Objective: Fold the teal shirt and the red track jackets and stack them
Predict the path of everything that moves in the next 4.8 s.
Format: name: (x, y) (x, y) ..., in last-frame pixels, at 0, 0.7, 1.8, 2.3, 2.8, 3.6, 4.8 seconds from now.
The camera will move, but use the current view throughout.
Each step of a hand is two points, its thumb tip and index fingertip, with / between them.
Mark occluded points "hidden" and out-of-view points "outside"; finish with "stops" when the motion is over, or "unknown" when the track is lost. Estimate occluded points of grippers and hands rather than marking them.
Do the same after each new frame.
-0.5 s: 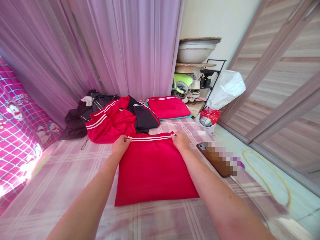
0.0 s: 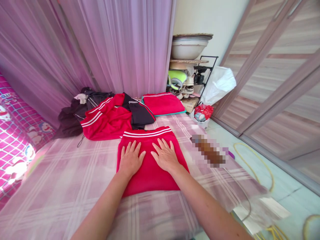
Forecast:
folded red track jacket with white-striped hem: (150, 159) (150, 159) (151, 162) (152, 162) (151, 162) (150, 152) (152, 159)
left hand: (144, 153)/(141, 144) (129, 166)/(132, 158) (115, 188)/(118, 182) (118, 193)/(126, 183) (123, 194)/(124, 178) (121, 166)/(119, 161) (126, 165)/(120, 173)
right hand: (150, 152)/(151, 144) (170, 167)/(166, 158) (185, 173)/(179, 165) (186, 174)/(181, 167) (187, 188)/(176, 173) (178, 156)/(177, 152) (177, 165)/(182, 169)

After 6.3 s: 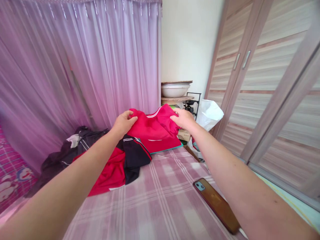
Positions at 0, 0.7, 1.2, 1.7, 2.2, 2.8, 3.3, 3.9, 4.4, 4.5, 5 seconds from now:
folded red track jacket with white-striped hem: (154, 127) (158, 139) stops
red, black and white track jacket: (114, 165) (114, 165) (114, 165) (114, 165) (104, 162) (99, 174) (95, 180) (96, 179) (100, 190) (106, 191) (120, 185)
left hand: (137, 118)/(135, 116) (145, 143)/(140, 136) (147, 147)/(144, 141) (139, 160)/(142, 157) (136, 173)/(139, 171) (114, 214)/(116, 212) (82, 228)/(91, 221) (35, 235)/(41, 235) (51, 232)/(58, 225) (65, 230)/(73, 223) (94, 206)/(90, 185)
right hand: (171, 117)/(170, 114) (175, 134)/(176, 132) (171, 134)/(173, 130) (161, 139)/(163, 136) (157, 164)/(155, 159) (164, 192)/(160, 188) (162, 198)/(158, 190) (128, 182)/(126, 175) (145, 196)/(151, 203) (155, 202)/(161, 208) (162, 222)/(154, 200)

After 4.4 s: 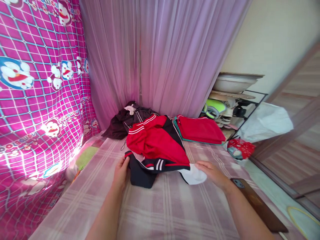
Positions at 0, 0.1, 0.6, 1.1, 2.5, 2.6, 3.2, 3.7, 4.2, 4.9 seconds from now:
red, black and white track jacket: (156, 147) (160, 149) (164, 151) (165, 149) (155, 139) (154, 139) (161, 145) (161, 162) (163, 157) (157, 160)
left hand: (130, 157)/(130, 156) (137, 160)/(137, 159) (144, 156)/(142, 142) (144, 153)/(144, 148) (138, 136)/(136, 131) (137, 144)/(134, 139) (133, 154)/(135, 145) (147, 163)/(150, 146) (149, 105)/(144, 101) (130, 160)/(130, 156)
right hand: (192, 164)/(193, 171) (200, 171)/(201, 178) (197, 187)/(190, 172) (200, 171)/(198, 168) (190, 140)/(191, 135) unknown

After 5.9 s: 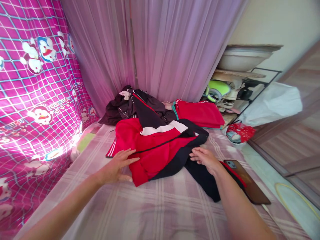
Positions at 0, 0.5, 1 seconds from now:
red, black and white track jacket: (158, 148) (156, 145) (149, 140)
left hand: (132, 180)/(140, 160) (133, 170)/(141, 167) (115, 151)/(116, 150)
right hand: (191, 150)/(191, 151) (189, 145)/(191, 141) (168, 123)/(164, 123)

